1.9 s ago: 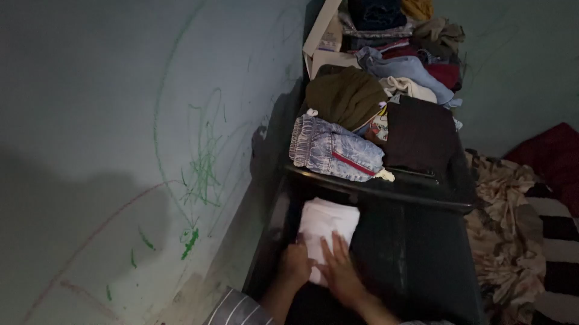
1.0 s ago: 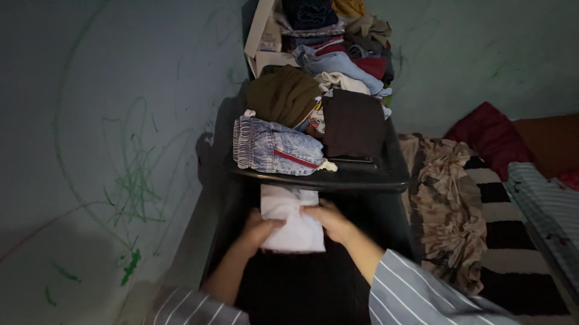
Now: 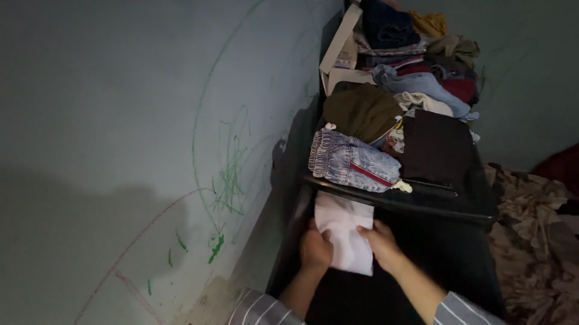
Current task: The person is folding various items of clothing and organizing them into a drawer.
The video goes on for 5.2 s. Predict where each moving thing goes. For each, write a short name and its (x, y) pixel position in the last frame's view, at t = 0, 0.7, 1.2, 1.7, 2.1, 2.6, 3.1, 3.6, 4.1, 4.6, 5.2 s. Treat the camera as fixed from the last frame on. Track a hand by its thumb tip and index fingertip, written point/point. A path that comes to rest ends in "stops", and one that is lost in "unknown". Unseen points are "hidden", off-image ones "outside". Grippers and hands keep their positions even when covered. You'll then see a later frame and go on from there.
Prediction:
folded white garment: (346, 232) (335, 236) (333, 234) (345, 221) (345, 221) hidden hidden hidden hidden hidden hidden
olive green garment: (362, 111) (362, 111) (362, 111) (362, 111) (362, 111) (362, 111) (360, 112) (390, 84) (419, 40) (394, 47) (361, 115)
left hand: (329, 233)/(316, 221) (343, 279)/(340, 252) (342, 249)/(341, 237) (347, 271)/(344, 244) (383, 203)/(376, 194) (354, 177)/(351, 134) (363, 152)/(354, 139) (376, 94)/(367, 92) (368, 71)/(348, 62) (338, 76)/(346, 81) (346, 129)/(319, 103)
right hand: (358, 228)/(358, 222) (347, 291)/(343, 236) (343, 279)/(345, 238) (349, 281)/(351, 262) (391, 208)/(382, 213) (404, 167)/(401, 143) (413, 165)/(407, 141) (399, 129)/(407, 87) (421, 111)/(439, 87) (392, 114)/(397, 78) (425, 99)/(421, 72)

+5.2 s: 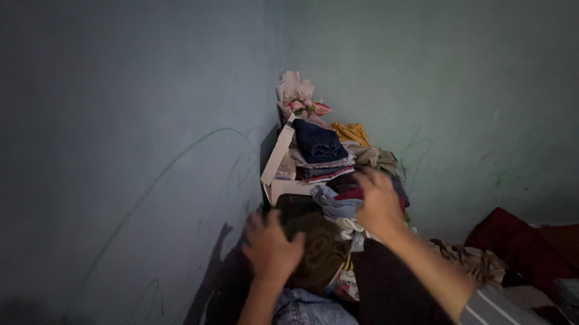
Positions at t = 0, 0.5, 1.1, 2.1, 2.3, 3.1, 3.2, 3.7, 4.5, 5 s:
maroon shirt: (355, 195) (363, 194) (368, 217) (355, 194) (348, 192) (337, 243) (341, 251) (333, 236) (356, 201) (340, 190)
light blue garment: (339, 206) (348, 204) (336, 217) (316, 198) stops
left hand: (294, 237)/(264, 212) (341, 273)/(312, 228) (319, 213)/(286, 214) (348, 217)/(331, 193) (366, 211)/(337, 176) (276, 205)/(281, 207) (278, 208)/(284, 212) (259, 182)/(268, 189) (299, 117)/(312, 123) (284, 102)/(300, 105)
right hand: (361, 200)/(352, 177) (361, 211)/(361, 193) (390, 271)/(351, 248) (358, 194)/(361, 199) (353, 192)/(352, 187) (374, 212)/(375, 209) (375, 220)/(374, 213) (364, 198)/(372, 195) (344, 136)/(345, 133) (343, 117)/(343, 113)

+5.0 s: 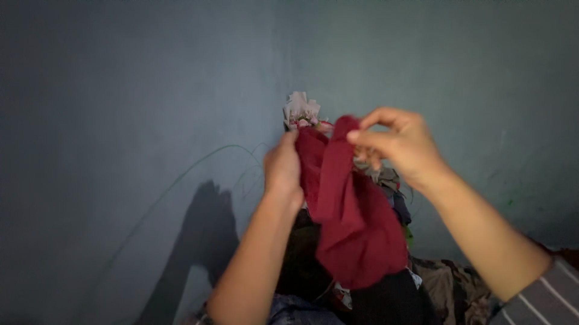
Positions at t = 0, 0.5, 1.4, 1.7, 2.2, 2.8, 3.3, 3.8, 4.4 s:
maroon shirt: (353, 208) (348, 160) (370, 129) (367, 260) (355, 246) (396, 231) (404, 215) (400, 207) (351, 201)
left hand: (298, 129)/(313, 130) (262, 129)/(246, 121) (292, 138)/(312, 111) (363, 313)/(365, 298) (378, 275)/(366, 246) (299, 230)/(295, 219) (309, 215)/(303, 214) (274, 200)/(275, 200) (255, 155)/(260, 155)
right hand: (351, 140)/(352, 136) (432, 99)/(434, 91) (457, 114)/(455, 106) (429, 249)/(417, 245) (381, 264)/(388, 271) (448, 200)/(437, 197) (460, 179)/(451, 173) (476, 159)/(468, 159) (450, 139)/(445, 139)

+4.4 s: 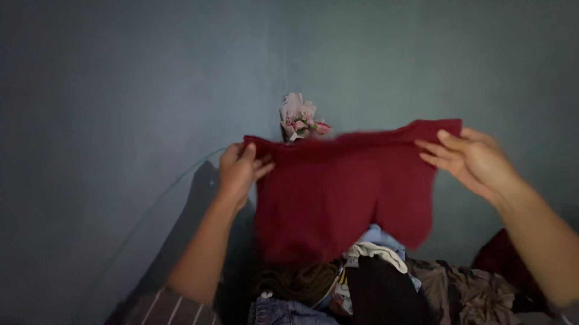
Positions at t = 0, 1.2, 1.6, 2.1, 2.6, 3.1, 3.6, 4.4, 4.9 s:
maroon shirt: (346, 190) (359, 225) (350, 259) (352, 275) (347, 259) (342, 261) (341, 261) (353, 209) (344, 266)
left hand: (251, 144)/(255, 144) (246, 217)/(249, 214) (252, 252)/(254, 250) (245, 263)/(246, 261) (265, 249)/(263, 257) (263, 244)/(259, 254) (264, 234)/(267, 241) (236, 199)/(240, 199) (261, 241)/(261, 244)
right hand: (443, 130)/(437, 130) (469, 216)/(455, 218) (443, 259)/(438, 268) (442, 275)/(438, 280) (409, 236)/(413, 234) (404, 235)/(398, 238) (409, 229)/(407, 237) (475, 187)/(459, 189) (424, 230)/(423, 234)

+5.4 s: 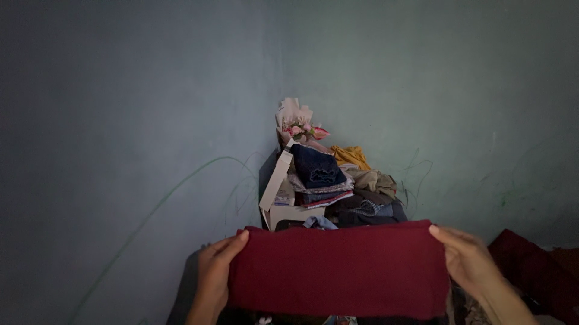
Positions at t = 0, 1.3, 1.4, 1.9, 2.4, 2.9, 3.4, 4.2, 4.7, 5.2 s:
maroon shirt: (338, 271) (339, 279) (340, 275) (341, 224) (340, 236) (347, 193) (345, 289) (343, 288) (346, 274) (349, 262)
left hand: (245, 234)/(249, 239) (255, 258)/(251, 255) (255, 250)/(249, 247) (240, 209)/(241, 207) (241, 214)/(242, 214) (239, 193)/(236, 185) (231, 319)/(241, 308) (255, 267)/(239, 283) (247, 244)/(245, 250) (246, 230)/(242, 234)
right hand: (435, 228)/(423, 231) (431, 240)/(426, 241) (435, 235)/(428, 234) (460, 192)/(451, 193) (467, 194)/(454, 193) (460, 185)/(455, 180) (462, 319)/(454, 314) (420, 243)/(418, 259) (435, 237)/(428, 219) (440, 229)/(435, 209)

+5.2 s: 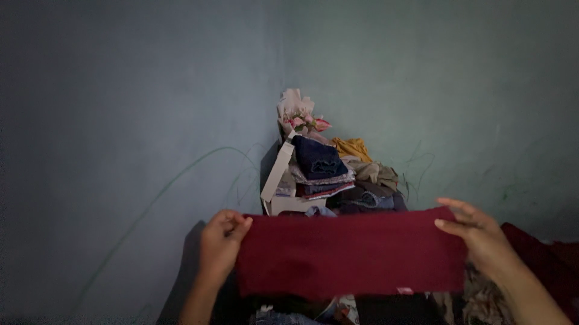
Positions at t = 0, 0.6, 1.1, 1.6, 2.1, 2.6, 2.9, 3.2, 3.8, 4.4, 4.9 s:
maroon shirt: (349, 253) (329, 260) (345, 255) (357, 254) (358, 252) (363, 251) (361, 255) (361, 256) (353, 257) (362, 255) (365, 253)
left hand: (249, 220)/(245, 224) (254, 221)/(257, 212) (262, 211)/(264, 204) (269, 204)/(270, 199) (273, 202)/(272, 197) (305, 219)/(299, 233) (311, 225)/(306, 235) (313, 226)/(304, 241) (300, 231)/(297, 233) (286, 224)/(295, 224) (286, 223)/(293, 223)
right hand: (440, 222)/(436, 203) (332, 256)/(327, 243) (284, 263)/(273, 237) (301, 237)/(295, 222) (286, 252)/(294, 226) (316, 234)/(309, 223) (311, 245)/(304, 228) (310, 248)/(303, 236) (331, 227)/(328, 220) (317, 241)/(314, 225) (309, 256)/(311, 233)

